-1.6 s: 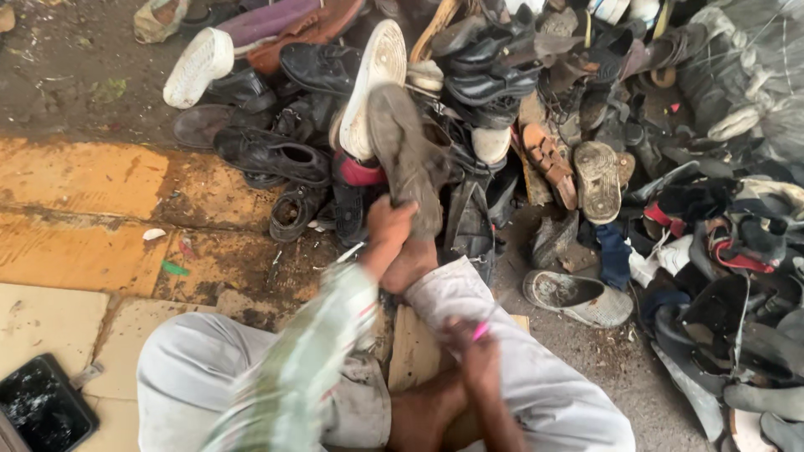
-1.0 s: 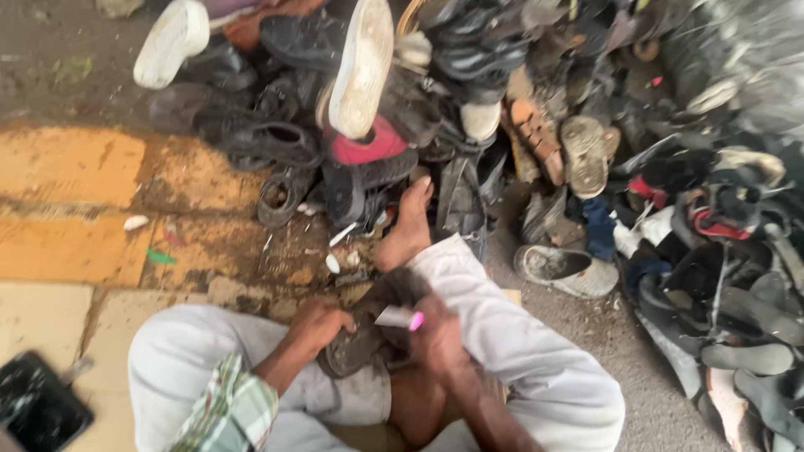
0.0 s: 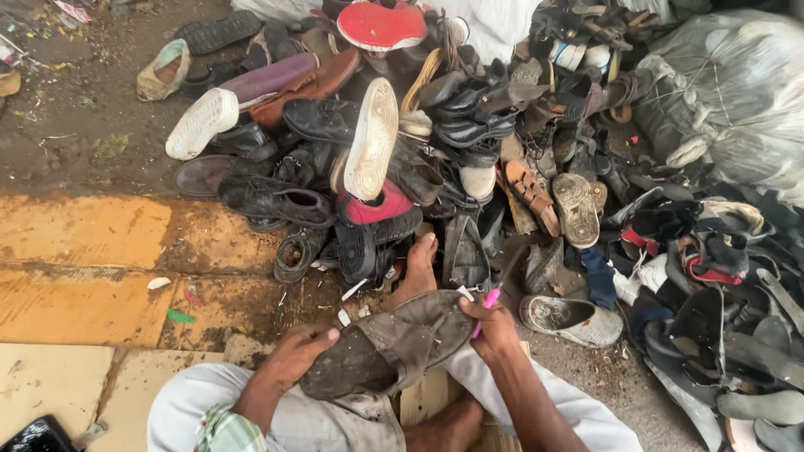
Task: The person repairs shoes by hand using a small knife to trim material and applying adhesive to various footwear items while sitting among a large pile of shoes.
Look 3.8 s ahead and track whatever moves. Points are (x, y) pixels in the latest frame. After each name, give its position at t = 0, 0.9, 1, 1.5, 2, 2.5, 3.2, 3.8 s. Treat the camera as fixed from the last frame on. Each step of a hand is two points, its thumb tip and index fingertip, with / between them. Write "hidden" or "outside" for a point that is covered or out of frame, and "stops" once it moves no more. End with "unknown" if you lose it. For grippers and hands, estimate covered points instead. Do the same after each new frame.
pink-handled knife: (492, 296) (416, 203) (369, 236) (334, 377) (420, 363) (398, 356) (405, 353) (418, 355)
worn grey-brown sandal: (392, 343) (374, 83) (339, 86) (339, 86) hidden hidden hidden hidden
black lace-up shoe: (358, 250) (358, 250) (358, 250) (320, 307) (322, 310) (337, 291) (306, 292) (325, 325)
left hand: (336, 332)/(335, 334) (311, 301)/(321, 314) (314, 301)/(322, 313) (325, 317)/(336, 320) (306, 329)/(292, 305) (346, 326)/(329, 312) (289, 288)/(293, 298) (322, 330)/(340, 310)
right hand: (464, 301)/(481, 305) (400, 216)/(395, 229) (347, 254)/(373, 258) (361, 288)/(393, 265) (404, 362)/(409, 384) (403, 366)/(398, 383) (402, 376)/(401, 369) (414, 374)/(413, 367)

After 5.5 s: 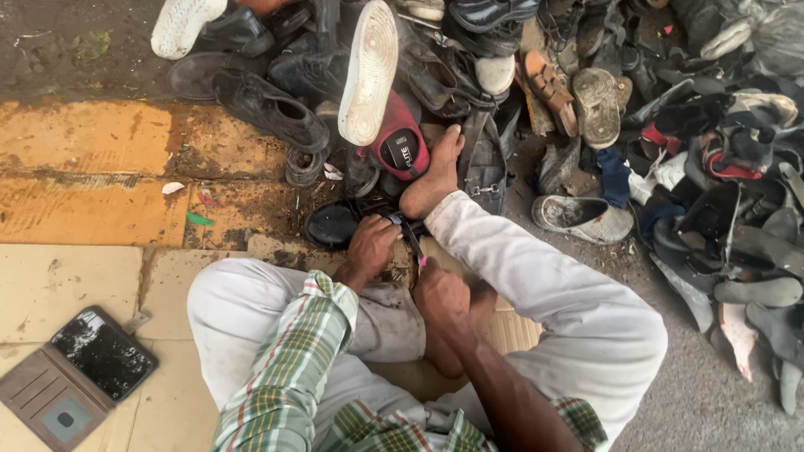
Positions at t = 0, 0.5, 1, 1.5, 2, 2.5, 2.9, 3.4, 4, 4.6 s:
pink-handled knife: (421, 257) (411, 261) (403, 250) (398, 252) (396, 249) (392, 274) (400, 268) (404, 270) (382, 261) (364, 303)
left hand: (396, 240)/(399, 231) (392, 237)/(391, 235) (392, 225)/(389, 222) (387, 218)/(383, 213) (384, 218)/(381, 215) (379, 215)/(376, 210) (383, 222)/(382, 216) (385, 249)/(391, 239) (382, 224)/(376, 221) (347, 210)/(346, 199)
right hand: (426, 270)/(429, 269) (414, 277)/(417, 274) (401, 262)/(405, 261) (398, 263)/(400, 258) (394, 257)/(396, 250) (393, 277)/(394, 278) (405, 276)/(401, 275) (406, 274)/(405, 276) (381, 271)/(382, 280) (371, 300)/(373, 298)

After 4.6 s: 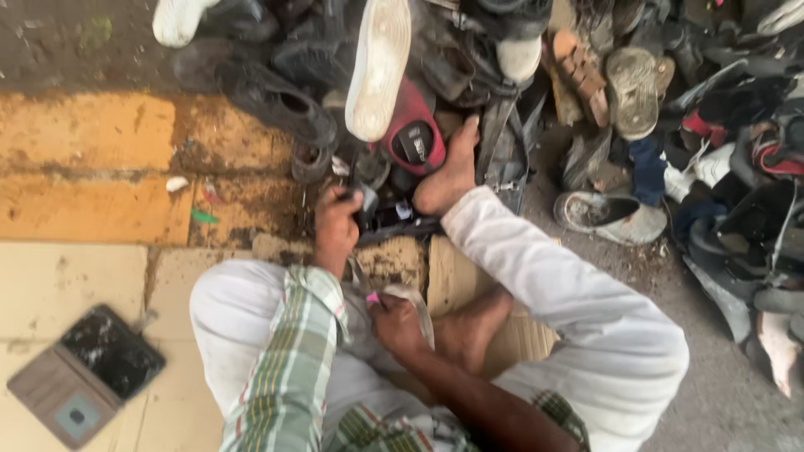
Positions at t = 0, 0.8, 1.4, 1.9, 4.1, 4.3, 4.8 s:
pink-handled knife: (369, 293) (447, 261) (449, 262) (420, 310) (635, 132) (483, 280) (474, 256)
black lace-up shoe: (381, 213) (391, 214) (419, 229) (418, 237) (424, 240) (434, 235) (426, 229)
left hand: (353, 196)/(352, 184) (395, 221)/(375, 198) (439, 223)/(416, 216) (431, 214)/(406, 215) (430, 235)/(436, 215) (405, 266)/(402, 258) (429, 238)/(422, 244)
right hand: (377, 291)/(379, 288) (444, 278)/(437, 274) (453, 272)/(449, 273) (416, 318)/(412, 318) (616, 164)/(624, 146) (484, 278)/(490, 267) (483, 270)/(475, 261)

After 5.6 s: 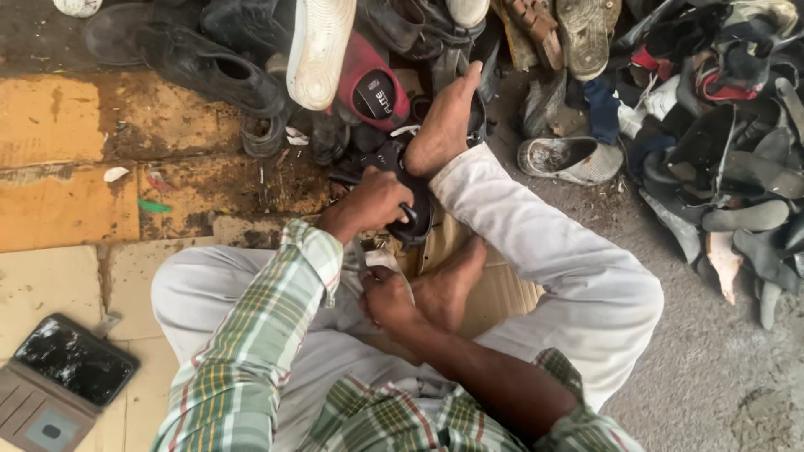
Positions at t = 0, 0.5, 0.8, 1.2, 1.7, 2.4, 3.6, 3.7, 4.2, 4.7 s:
pink-handled knife: (366, 271) (376, 258) (352, 268) (387, 276) (426, 255) (406, 218) (358, 244) (357, 240) (363, 242) (361, 246)
black lace-up shoe: (396, 195) (400, 191) (400, 195) (404, 198) (393, 188) (339, 198) (345, 187) stops
left hand: (403, 211)/(406, 205) (411, 207)/(409, 199) (417, 197)/(409, 184) (374, 212)/(390, 196) (414, 218)/(408, 218) (385, 183)/(371, 180) (354, 156)/(351, 149) (358, 157)/(354, 145) (333, 224)/(327, 210) (342, 223)/(322, 211)
right hand: (375, 292)/(375, 284) (386, 236)/(381, 236) (371, 239)/(369, 241) (385, 268)/(381, 269) (425, 249)/(450, 225) (406, 224)/(401, 228) (360, 246)/(356, 243) (356, 242)/(351, 241) (364, 247)/(356, 248) (360, 247)/(352, 249)

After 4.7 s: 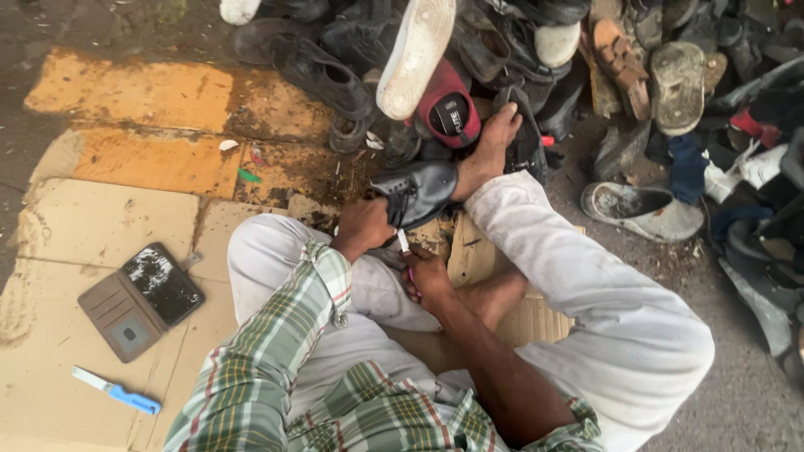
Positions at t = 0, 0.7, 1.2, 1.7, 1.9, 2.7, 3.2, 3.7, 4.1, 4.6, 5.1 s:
pink-handled knife: (406, 251) (426, 248) (415, 122) (453, 244) (463, 213) (446, 243) (462, 242) (460, 228) (484, 216) (497, 149) (495, 139)
black lace-up shoe: (408, 196) (400, 193) (402, 200) (396, 190) (406, 175) (403, 195) (415, 213) stops
light blue paper folder: hidden hidden hidden hidden outside outside (429, 105) (412, 37) (407, 111) (427, 128) (419, 112)
left hand: (394, 228)/(380, 214) (420, 229)/(414, 227) (420, 230)/(414, 224) (427, 221)/(415, 219) (426, 219)/(424, 220) (424, 229)/(420, 227) (362, 132)/(340, 118) (291, 53)/(290, 40) (316, 120)/(322, 112) (342, 167)/(348, 163) (365, 176)/(382, 166)
right hand: (405, 252)/(397, 253) (420, 251)/(415, 253) (419, 117)/(412, 137) (453, 254)/(449, 250) (464, 226)/(459, 226) (448, 253)/(444, 244) (452, 251)/(455, 244) (451, 237)/(453, 235) (463, 219)/(468, 223) (451, 152)/(480, 151) (448, 149)/(474, 149)

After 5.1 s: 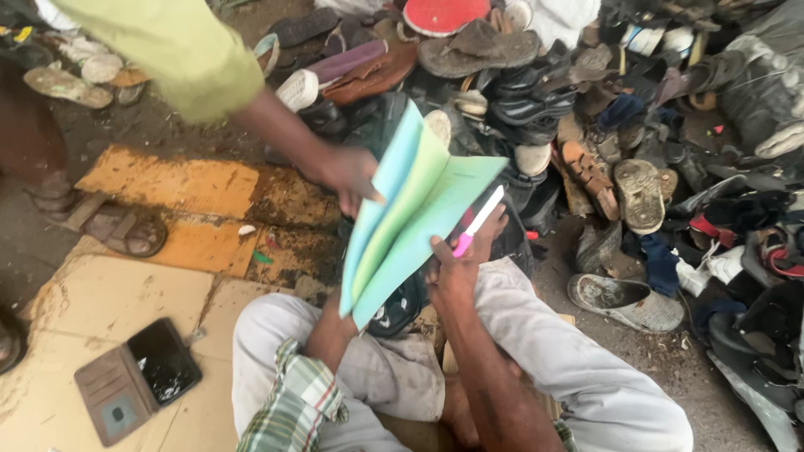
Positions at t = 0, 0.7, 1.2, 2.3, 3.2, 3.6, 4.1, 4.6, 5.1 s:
pink-handled knife: (470, 234) (500, 265) (474, 274) (484, 290) (440, 314) (418, 329) (414, 320) (408, 323) (387, 334)
black lace-up shoe: (397, 309) (397, 309) (397, 309) (397, 309) (397, 309) (394, 265) (399, 260) (398, 263) (395, 257)
light blue paper folder: (412, 211) (390, 204) (423, 260) (205, 129) (125, 129) hidden hidden hidden hidden
left hand: (363, 262)/(378, 254) (357, 265)/(322, 254) (402, 285)/(395, 270) (156, 157)/(143, 154) (380, 290)/(354, 274) (387, 314)/(383, 310) (399, 301)/(381, 307) (401, 303)/(379, 309) (396, 300)/(386, 303)
right hand: (431, 240)/(453, 241) (471, 263)/(484, 267) (446, 275)/(462, 276) (468, 296)/(472, 287) (438, 319)/(428, 323) (418, 332)/(413, 338) (414, 325)/(409, 328) (408, 321)/(409, 334) (382, 337)/(382, 346)

